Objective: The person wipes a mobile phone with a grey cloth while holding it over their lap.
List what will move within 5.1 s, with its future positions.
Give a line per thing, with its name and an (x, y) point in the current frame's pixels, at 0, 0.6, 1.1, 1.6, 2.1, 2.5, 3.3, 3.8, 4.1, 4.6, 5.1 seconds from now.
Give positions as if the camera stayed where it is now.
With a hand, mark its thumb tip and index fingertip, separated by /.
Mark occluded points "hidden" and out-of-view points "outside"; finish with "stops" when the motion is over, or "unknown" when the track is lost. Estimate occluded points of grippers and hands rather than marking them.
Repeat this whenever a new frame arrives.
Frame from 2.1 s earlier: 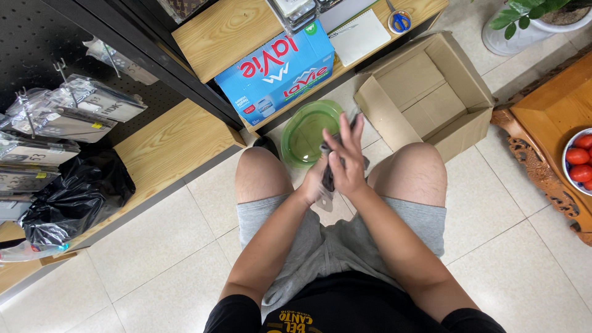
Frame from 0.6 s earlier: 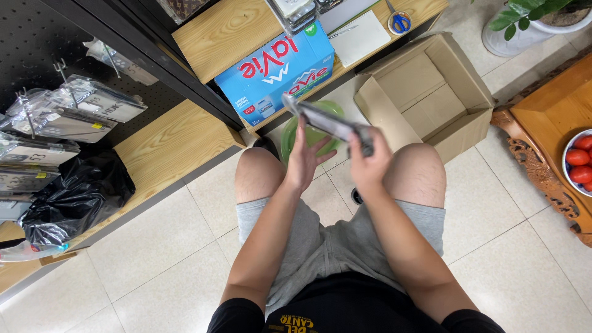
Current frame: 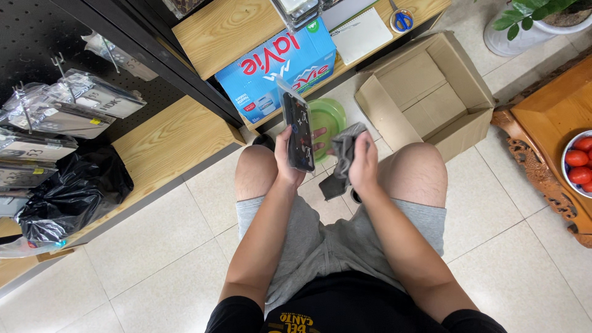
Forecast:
black patterned phone case in clear plastic bag: (299, 132) (312, 135) (301, 131) (312, 172) (337, 183) (321, 176) (303, 167) (291, 161) (299, 161) (287, 161) (286, 163)
grey cloth: (344, 157) (340, 148) (337, 146) (362, 129) (349, 129) (359, 126) (361, 118) (357, 131) (363, 124) (362, 119) (336, 146)
left hand: (286, 124)/(308, 116) (297, 136)/(327, 118) (294, 138)/(312, 109) (300, 135)/(338, 152) (345, 140)/(345, 135) (312, 127)/(314, 121) (280, 123)/(282, 120) (283, 123)/(292, 115) (307, 126)/(302, 113) (284, 118)/(284, 114) (286, 117)/(286, 111)
right hand: (358, 136)/(344, 138) (354, 125)/(332, 123) (348, 126)/(344, 129) (383, 117)/(379, 119) (357, 126)/(359, 123) (399, 112)/(396, 109) (423, 118)/(421, 114) (407, 131)/(401, 120) (409, 131)/(405, 118) (422, 130)/(416, 125) (368, 124)/(362, 123)

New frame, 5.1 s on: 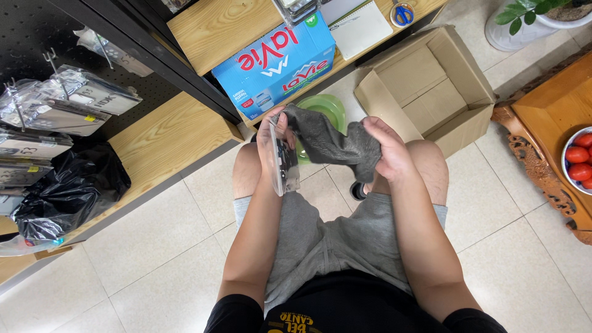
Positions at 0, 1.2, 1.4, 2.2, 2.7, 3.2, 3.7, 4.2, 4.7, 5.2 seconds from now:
black patterned phone case in clear plastic bag: (284, 161) (305, 162) (316, 174) (326, 182) (302, 184) (300, 183) (318, 182) (323, 189) (331, 190) (335, 191)
grey cloth: (335, 143) (345, 115) (338, 125) (338, 123) (332, 130) (331, 148) (342, 144) (348, 155) (375, 144) (396, 147)
left hand: (283, 114)/(283, 108) (309, 124)/(316, 125) (324, 127)/(329, 128) (325, 135)/(333, 133) (316, 137)/(322, 130) (310, 134)/(317, 128) (328, 134)/(334, 128) (336, 144)/(333, 140) (353, 149)/(352, 144) (366, 167)/(365, 148)
right hand: (367, 121)/(361, 120) (374, 117)/(373, 113) (347, 129)/(351, 128) (329, 138)/(329, 131) (371, 120)/(366, 106) (358, 131)/(365, 126) (340, 149)/(348, 122) (342, 141)/(344, 137) (374, 128)/(377, 127) (412, 126)/(419, 126)

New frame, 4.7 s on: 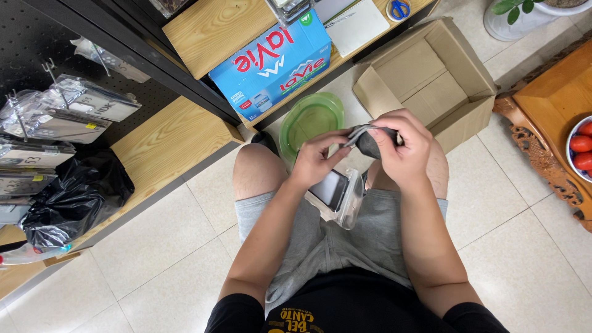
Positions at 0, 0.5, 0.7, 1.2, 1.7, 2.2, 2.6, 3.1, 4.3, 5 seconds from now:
black patterned phone case in clear plastic bag: (330, 189) (334, 189) (336, 190) (335, 184) (335, 184) (325, 184) (314, 181) (312, 178) stops
grey cloth: (372, 141) (393, 143) (390, 148) (396, 145) (404, 146) (428, 139) (430, 133) (418, 130) (413, 128) (430, 119)
left hand: (351, 146)/(349, 142) (365, 164)/(363, 145) (367, 162)/(359, 140) (344, 149)/(347, 134) (342, 151)/(346, 135) (341, 143)/(340, 135) (325, 137)/(327, 136) (320, 135)/(322, 126) (317, 133)/(309, 139) (331, 140)/(328, 131)
right hand: (370, 125)/(373, 124) (407, 121)/(414, 121) (413, 121)/(418, 123) (435, 115)/(440, 118) (457, 115)/(468, 115) (517, 105)/(532, 106) (535, 101)/(549, 101) (513, 95)/(522, 96) (504, 100)/(510, 101) (519, 81)/(528, 83)

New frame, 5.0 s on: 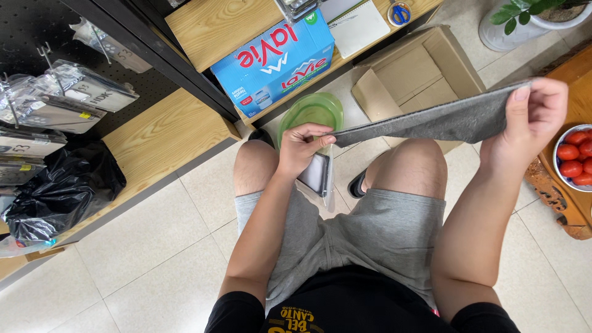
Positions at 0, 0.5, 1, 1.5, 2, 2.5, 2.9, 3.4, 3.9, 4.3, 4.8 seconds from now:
black patterned phone case in clear plastic bag: (315, 173) (314, 165) (313, 163) (322, 170) (320, 173) (314, 182) (306, 178) (292, 174) (290, 170) (308, 167) (302, 160)
grey cloth: (433, 121) (397, 95) (342, 126) (344, 120) (340, 126) (346, 131) (351, 143) (335, 149) (330, 152) (344, 131) (346, 129)
left hand: (333, 138)/(330, 130) (326, 126)/(323, 126) (329, 124)/(324, 116) (335, 131)/(330, 122) (327, 131)/(322, 120) (330, 140)/(326, 129) (320, 131)/(316, 120) (308, 128)/(306, 119) (305, 124)/(304, 116) (321, 125)/(313, 110) (323, 127)/(319, 125)
right hand: (521, 87)/(529, 90) (455, 64)/(461, 67) (348, 124)/(352, 121) (337, 132)/(340, 126) (356, 130)/(347, 124) (347, 139)/(354, 128) (370, 128)/(375, 112) (343, 153)/(338, 141) (336, 152)/(332, 140) (359, 119)/(349, 117) (365, 120)/(349, 115)

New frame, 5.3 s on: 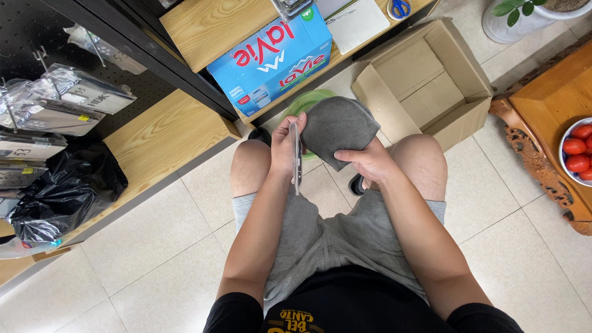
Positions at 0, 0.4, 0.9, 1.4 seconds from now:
black patterned phone case in clear plastic bag: (296, 157) (294, 156) (300, 153) (302, 134)
grey cloth: (338, 130) (332, 134) (344, 123) (316, 146)
left hand: (304, 115)/(305, 128) (297, 113)/(299, 126) (299, 116)/(306, 124) (295, 114)/(290, 113)
right hand: (336, 153)/(337, 128) (332, 169)/(329, 138) (370, 119)/(358, 107) (313, 164)/(312, 136)

